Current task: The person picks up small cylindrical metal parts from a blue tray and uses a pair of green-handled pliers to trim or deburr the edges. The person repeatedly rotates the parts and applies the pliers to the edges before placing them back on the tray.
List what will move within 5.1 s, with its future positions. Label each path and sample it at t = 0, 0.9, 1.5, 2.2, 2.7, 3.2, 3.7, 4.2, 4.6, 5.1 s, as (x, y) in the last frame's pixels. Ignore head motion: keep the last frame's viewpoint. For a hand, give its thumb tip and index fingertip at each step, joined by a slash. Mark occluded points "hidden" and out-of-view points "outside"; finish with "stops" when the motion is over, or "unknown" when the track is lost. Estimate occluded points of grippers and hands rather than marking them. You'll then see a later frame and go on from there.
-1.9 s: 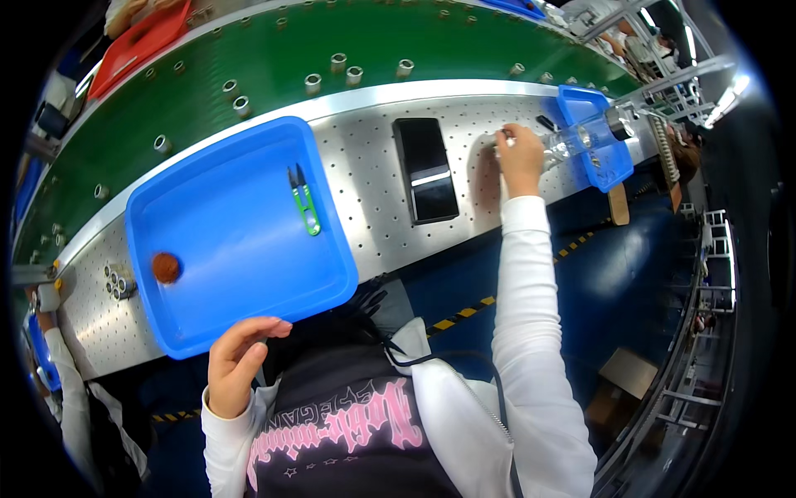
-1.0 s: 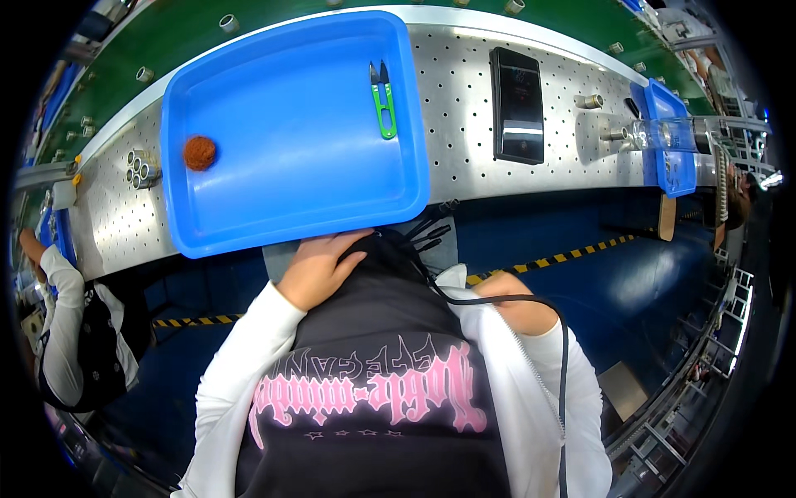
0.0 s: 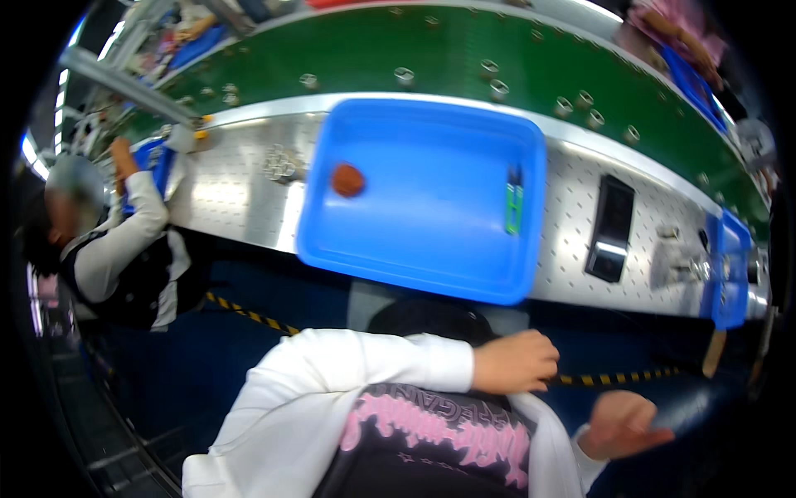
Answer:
green-handled snips: (514, 200) (514, 200) (514, 200) (514, 200) (514, 200) (514, 200) (514, 200) (514, 200) (514, 200) (512, 183)
left hand: (539, 391)/(545, 374) (486, 415)/(516, 406) (339, 390)/(341, 389) (336, 374)/(338, 374) (338, 377)/(339, 376) (377, 333)/(373, 337) (414, 313)/(422, 303) (482, 396)/(485, 398) (442, 364)/(443, 362) (425, 287)/(438, 273)
right hand: (668, 430)/(628, 431) (350, 344)/(339, 325) (419, 339)/(438, 314) (435, 340)/(458, 335) (503, 390)/(523, 391) (523, 406)/(538, 412) (523, 388)/(538, 394) (528, 386)/(541, 390) (512, 437)/(526, 434) (506, 208)/(499, 182)

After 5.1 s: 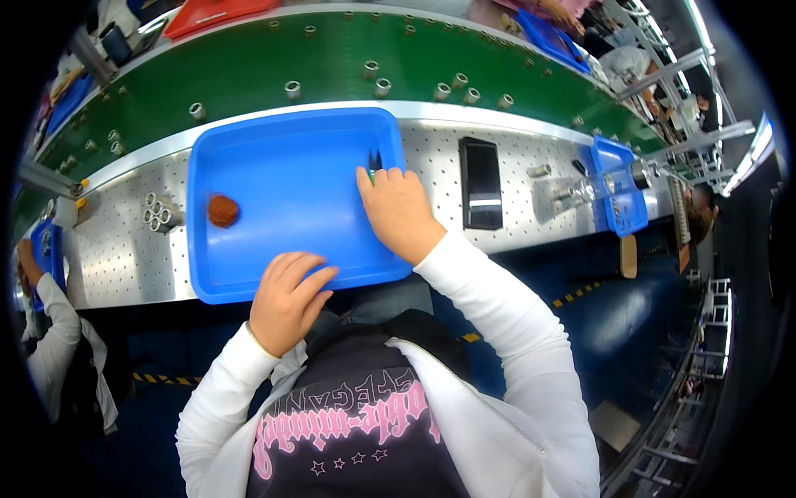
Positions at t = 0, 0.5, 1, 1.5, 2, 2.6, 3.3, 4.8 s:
green-handled snips: (374, 169) (355, 213) (462, 144) (468, 83) (370, 190) (367, 227) (383, 216) (391, 207)
metal cylinder with yellow band: (460, 80) (460, 80) (460, 80) (408, 131) (337, 214) (316, 235) (314, 232) (324, 234)
left hand: (323, 289)/(329, 271) (342, 322)/(354, 302) (275, 380)/(277, 404) (354, 333)/(346, 338) (329, 227)/(328, 191) (322, 250)/(313, 210) (304, 237)/(308, 212) (313, 242)/(314, 210)
right hand: (375, 193)/(362, 172) (373, 213)/(353, 195) (452, 127)/(449, 150) (463, 84)/(470, 83) (350, 202)/(345, 203) (333, 247)/(333, 237) (351, 230)/(348, 232) (360, 221)/(365, 214)

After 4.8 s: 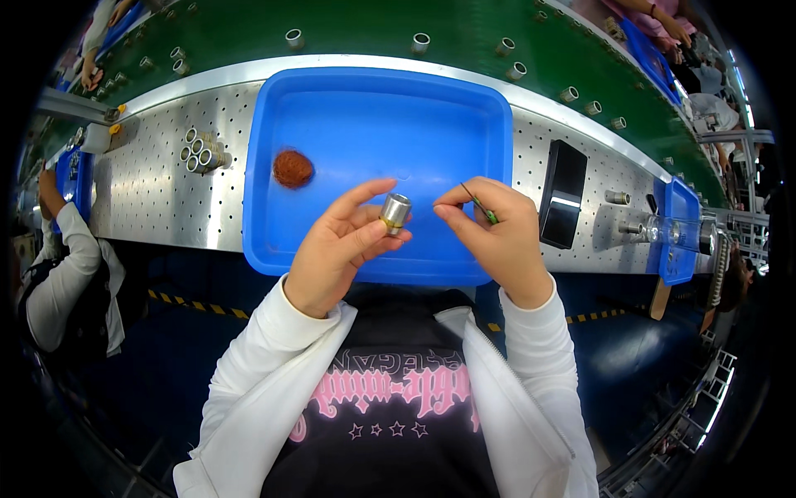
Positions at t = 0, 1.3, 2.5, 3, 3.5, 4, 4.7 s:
green-handled snips: (481, 207) (474, 229) (434, 228) (434, 221) (434, 220) (445, 213) (436, 220)
left hand: (384, 223)/(390, 184) (396, 243)/(403, 199) (386, 228)/(379, 180) (381, 220)/(378, 179) (374, 209)/(380, 178) (372, 209)/(384, 179) (387, 227)/(388, 182)
right hand: (443, 213)/(450, 206) (429, 233)/(432, 219) (418, 232)/(420, 217) (409, 232)/(417, 213) (416, 228)/(419, 207) (420, 215)/(423, 198) (419, 218)/(420, 205)

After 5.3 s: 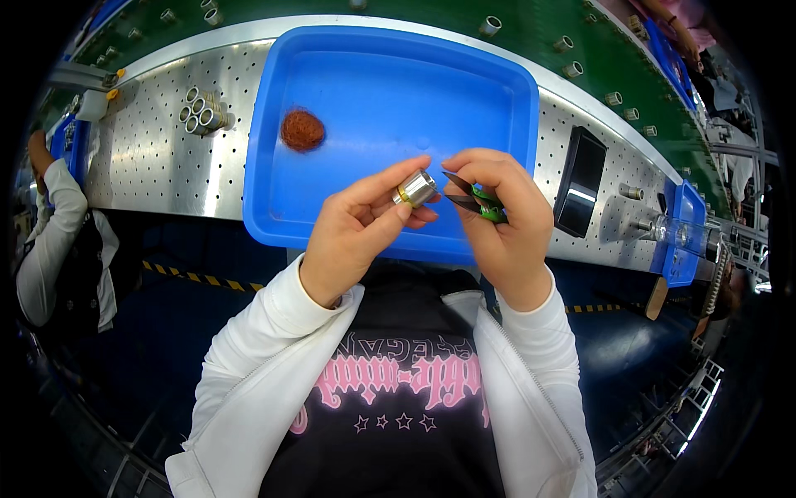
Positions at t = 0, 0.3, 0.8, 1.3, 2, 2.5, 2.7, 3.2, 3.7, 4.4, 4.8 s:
green-handled snips: (478, 199) (471, 201) (451, 206) (456, 208) (490, 186) (503, 173) (521, 140) (509, 47) (555, 28) (476, 134) (425, 206)
metal cylinder with yellow band: (414, 190) (402, 174) (404, 180) (408, 183) (436, 192) (450, 165) (476, 123) (471, 35) (495, 10) stops
metal cylinder with yellow band: (563, 44) (563, 44) (563, 44) (563, 44) (563, 44) (563, 44) (563, 44) (563, 44) (530, 73) (462, 137) (441, 171)
left hand: (410, 204)/(420, 160) (400, 189)/(402, 144) (410, 207)/(401, 148) (413, 210)/(403, 150) (415, 220)/(416, 151) (401, 199)/(410, 173) (380, 185)/(393, 178) (391, 201)/(391, 196) (354, 181)/(369, 145) (419, 187)/(418, 136) (412, 208)/(410, 155)
right hand: (459, 200)/(460, 174) (443, 215)/(454, 174) (436, 213)/(441, 193) (440, 215)/(445, 194) (455, 197)/(450, 183) (462, 181)/(462, 169) (490, 144)/(491, 134) (488, 51)/(487, 48) (551, 23)/(553, 24) (456, 149)/(451, 149) (420, 207)/(416, 185)

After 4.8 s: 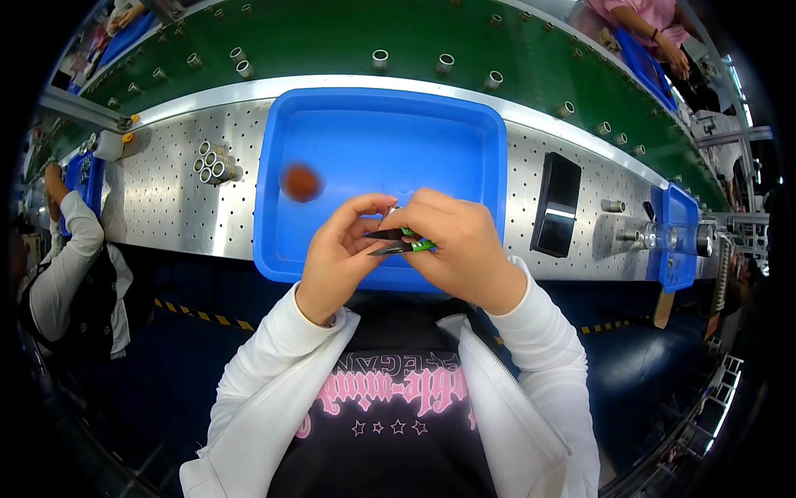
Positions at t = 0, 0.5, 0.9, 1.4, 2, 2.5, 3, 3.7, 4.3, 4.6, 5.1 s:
green-handled snips: (403, 242) (443, 214) (445, 215) (453, 204) (463, 185) (456, 184) (465, 186) (449, 207) (491, 197) (488, 197) (481, 192)
metal cylinder with yellow band: (393, 213) (383, 213) (376, 207) (383, 210) (386, 218) (385, 209) (375, 197) (396, 224) (383, 208) (384, 211) (391, 221)
left hand: (394, 245)/(390, 199) (379, 222)/(383, 188) (373, 213)/(378, 185) (378, 223)/(383, 187) (396, 239)/(387, 196) (394, 234)/(387, 192) (368, 207)/(375, 181) (392, 241)/(391, 185) (375, 217)/(386, 189) (380, 223)/(386, 188) (393, 239)/(398, 197)
right hand: (400, 243)/(394, 224) (405, 224)/(404, 224) (409, 222)/(410, 223) (418, 211)/(418, 212) (432, 189)/(430, 193) (428, 191)/(425, 198) (432, 193)/(429, 195) (427, 215)/(424, 201) (448, 196)/(455, 189) (441, 197)/(446, 192) (436, 191)/(436, 190)

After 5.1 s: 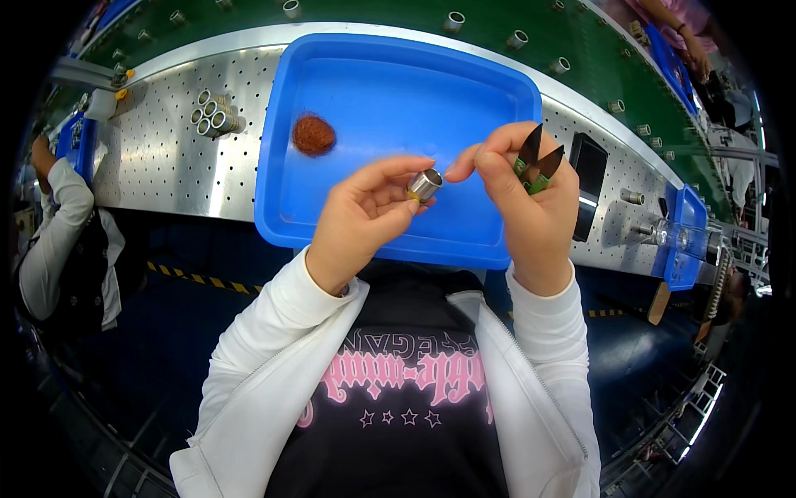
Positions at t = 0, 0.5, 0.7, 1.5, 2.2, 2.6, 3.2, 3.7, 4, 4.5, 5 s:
green-handled snips: (534, 164) (546, 123) (574, 141) (639, 177) (452, 189) (455, 193) (458, 182) (456, 176) (451, 173) (447, 171) (453, 168)
metal cylinder with yellow band: (424, 186) (432, 186) (416, 172) (418, 182) (401, 164) (407, 169) (415, 184) stops
left hand: (419, 205)/(426, 158) (423, 208)/(427, 152) (411, 189)/(413, 146) (408, 204)/(421, 161) (397, 180)/(394, 139) (406, 189)/(400, 143) (420, 211)/(411, 160) (408, 197)/(414, 158) (399, 189)/(411, 160) (394, 182)/(408, 163) (394, 178)/(412, 157)
right hand: (483, 156)/(482, 155) (522, 106)/(507, 114) (554, 120)/(537, 123) (598, 156)/(578, 130) (433, 196)/(440, 176) (437, 199)/(443, 181) (432, 192)/(437, 171) (431, 184)/(431, 177) (429, 181)/(427, 176) (423, 178)/(423, 174) (428, 170)/(425, 171)

